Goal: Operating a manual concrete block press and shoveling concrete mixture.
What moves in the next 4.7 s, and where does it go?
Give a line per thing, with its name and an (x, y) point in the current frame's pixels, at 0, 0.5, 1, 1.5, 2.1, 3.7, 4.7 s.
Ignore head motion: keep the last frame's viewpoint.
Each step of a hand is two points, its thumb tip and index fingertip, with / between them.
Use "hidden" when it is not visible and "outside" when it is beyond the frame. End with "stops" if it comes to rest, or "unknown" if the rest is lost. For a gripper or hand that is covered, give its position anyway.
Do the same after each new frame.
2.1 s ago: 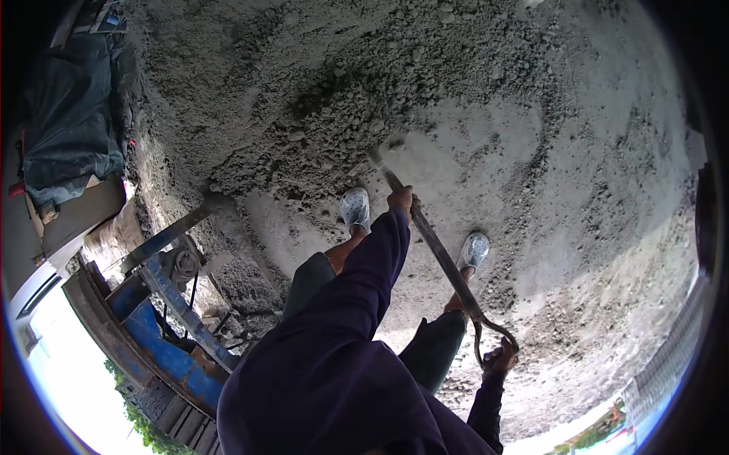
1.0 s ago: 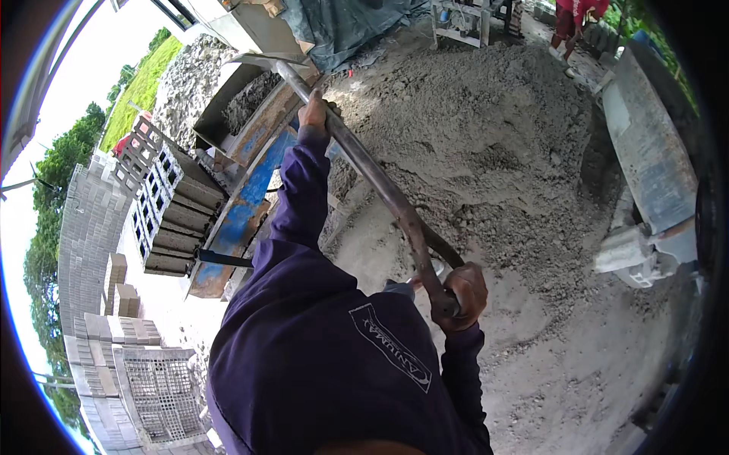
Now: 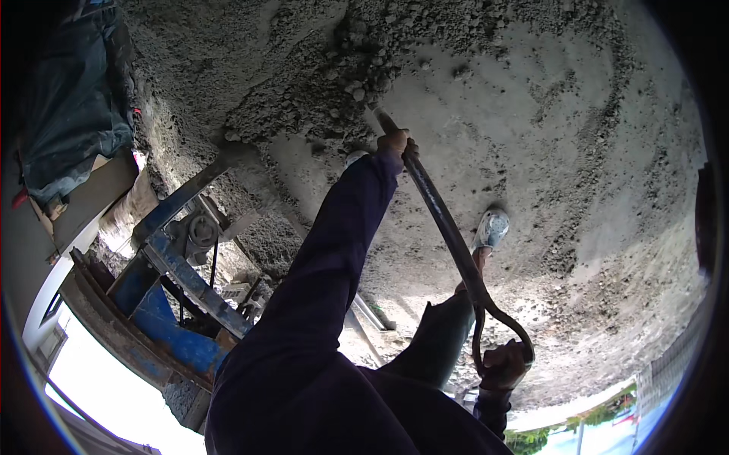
metal shovel with D-handle: (424, 188) (417, 187) (296, 269) (71, 407) (398, 303) (385, 237) hidden
left hand: (412, 135)/(411, 141) (407, 144)/(406, 146) (244, 201)/(253, 209) (46, 340)/(48, 339) (363, 239)/(367, 243) (379, 180)/(381, 185) (50, 354)/(48, 350)
right hand: (517, 343)/(510, 355) (508, 314)/(502, 324) (527, 428)/(514, 434) unknown

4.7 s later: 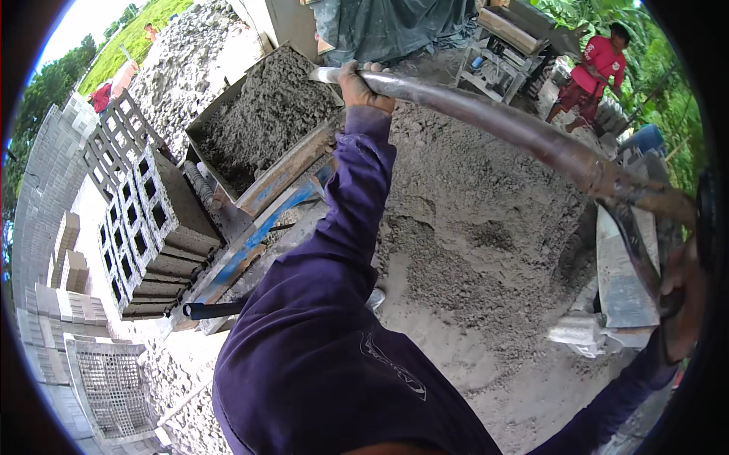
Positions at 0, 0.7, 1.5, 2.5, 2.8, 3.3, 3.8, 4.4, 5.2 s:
metal shovel with D-handle: (439, 100) (527, 233) (524, 345) (491, 329) (503, 219) (412, 182) (526, 293) (520, 332) (486, 321)
left hand: (351, 59)/(360, 63) (523, 154)/(518, 162) (524, 326)/(523, 329) (497, 307)/(495, 312) (498, 187)/(497, 195) (361, 130)/(367, 141) (531, 265)/(528, 269) (520, 323)/(519, 327) (492, 300)/(491, 306)
right hand: (694, 249)/(689, 243) (518, 328)/(518, 324) (524, 420)/(522, 422) (524, 435)/(522, 439) (569, 341)/(566, 352) (490, 302)/(496, 295) (536, 387)/(535, 389) (544, 404)/(541, 409) (520, 431)/(515, 438)

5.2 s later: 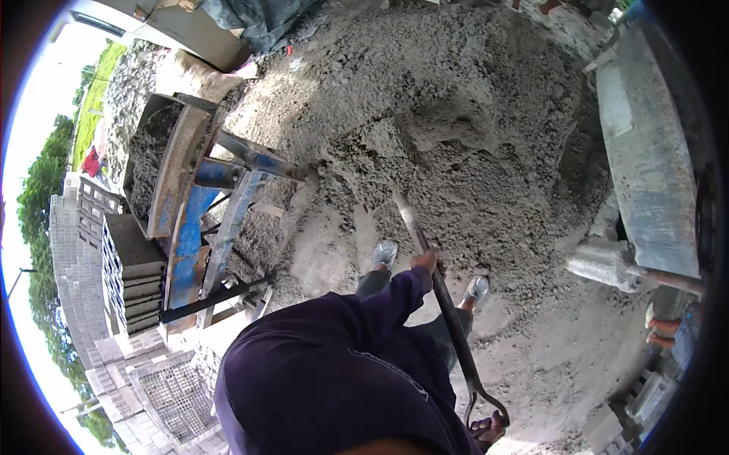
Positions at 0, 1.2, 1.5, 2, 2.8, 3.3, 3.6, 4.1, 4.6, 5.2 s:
metal shovel with D-handle: (434, 276) (317, 191) (474, 282) (503, 298) (441, 265) (278, 59) (204, 56) (281, 155) (455, 344) (453, 311)
left hand: (435, 249)/(435, 256) (319, 160)/(324, 168) (502, 261)/(498, 268) (518, 280)/(516, 283) (438, 230)/(439, 238) (218, 52)/(225, 53) (157, 66)/(162, 63) (219, 125)/(237, 128) (475, 338)/(472, 338) (470, 293)/(469, 294)
right hand: (501, 412)/(493, 421) (497, 278)/(491, 284) (529, 403)/(528, 408) (540, 403)/(536, 410) (515, 397)/(508, 409) (573, 161)/(579, 183) unknown

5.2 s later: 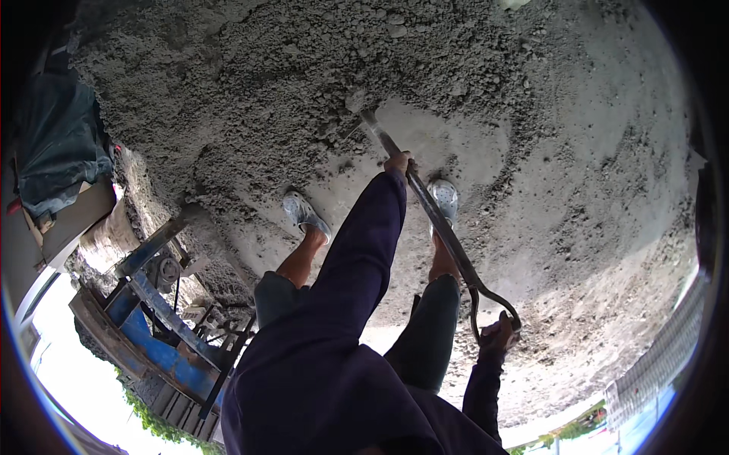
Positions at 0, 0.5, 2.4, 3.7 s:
metal shovel with D-handle: (418, 190) (381, 232) (26, 138) (120, 124)
left hand: (410, 153)/(409, 156) (341, 224)/(344, 227) (26, 280)/(37, 254) (241, 354)/(248, 347)
right hand: (505, 313)/(505, 324) (523, 411)/(518, 420) unknown

